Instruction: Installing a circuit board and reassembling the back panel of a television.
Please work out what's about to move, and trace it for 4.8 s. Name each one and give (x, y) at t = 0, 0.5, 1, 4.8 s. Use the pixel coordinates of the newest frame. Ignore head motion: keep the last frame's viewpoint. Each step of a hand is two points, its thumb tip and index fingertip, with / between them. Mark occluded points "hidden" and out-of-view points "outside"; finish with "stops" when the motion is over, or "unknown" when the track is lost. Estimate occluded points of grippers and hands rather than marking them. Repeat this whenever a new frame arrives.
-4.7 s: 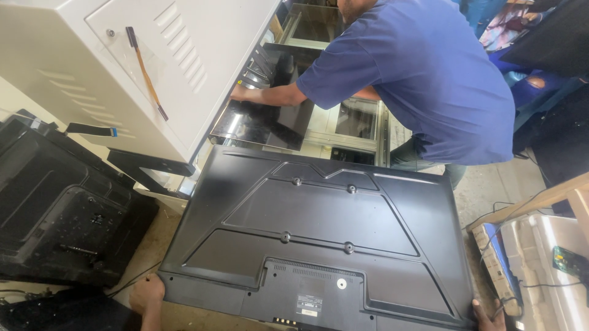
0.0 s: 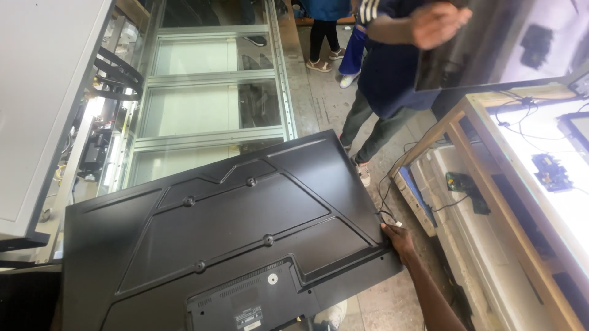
black flat-screen television: (231, 236) (236, 233) (245, 223) (257, 217)
right hand: (381, 220)/(384, 221) (376, 197)/(379, 199) (382, 200)/(381, 195) (411, 213)/(400, 213)

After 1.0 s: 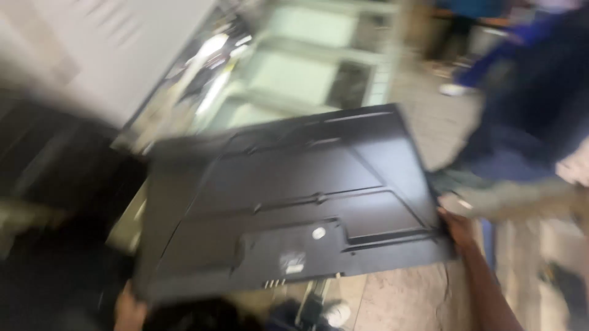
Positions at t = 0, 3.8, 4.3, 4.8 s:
black flat-screen television: (288, 191) (301, 190) (301, 194) (329, 192)
right hand: (440, 210)/(441, 205) (473, 234)/(459, 230) (472, 228)/(460, 225) (501, 219)/(487, 210)

